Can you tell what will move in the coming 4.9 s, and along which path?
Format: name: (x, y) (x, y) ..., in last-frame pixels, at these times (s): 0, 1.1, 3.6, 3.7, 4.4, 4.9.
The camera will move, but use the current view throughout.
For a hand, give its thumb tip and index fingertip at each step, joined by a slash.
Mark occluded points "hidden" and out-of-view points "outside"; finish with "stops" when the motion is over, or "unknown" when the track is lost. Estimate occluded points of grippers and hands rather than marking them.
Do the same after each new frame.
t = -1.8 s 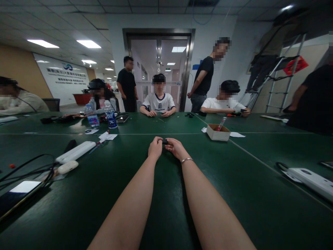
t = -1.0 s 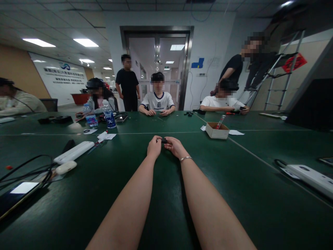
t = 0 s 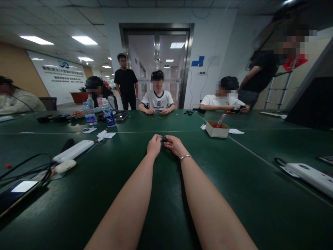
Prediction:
small black plastic device: (163, 139) hidden hidden hidden hidden (156, 145)
left hand: (159, 137)/(162, 139) (150, 188)/(155, 176) (157, 148)/(157, 140) (159, 147)/(159, 141) (160, 147)/(162, 144) (162, 148)/(161, 144)
right hand: (166, 137)/(166, 137) (182, 174)/(184, 166) unknown

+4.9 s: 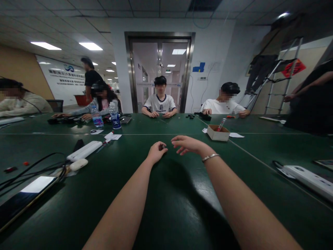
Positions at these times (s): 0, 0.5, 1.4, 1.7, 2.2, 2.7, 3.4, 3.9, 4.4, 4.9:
left hand: (167, 150)/(166, 147) (165, 144)/(163, 142) (166, 146)/(165, 145) (166, 145)/(165, 147) (164, 144)/(163, 151) stops
right hand: (171, 144)/(171, 143) (164, 152)/(164, 147) (168, 145)/(168, 145) (167, 146)/(168, 145) (167, 148)/(167, 145) (168, 144)/(167, 147) stops

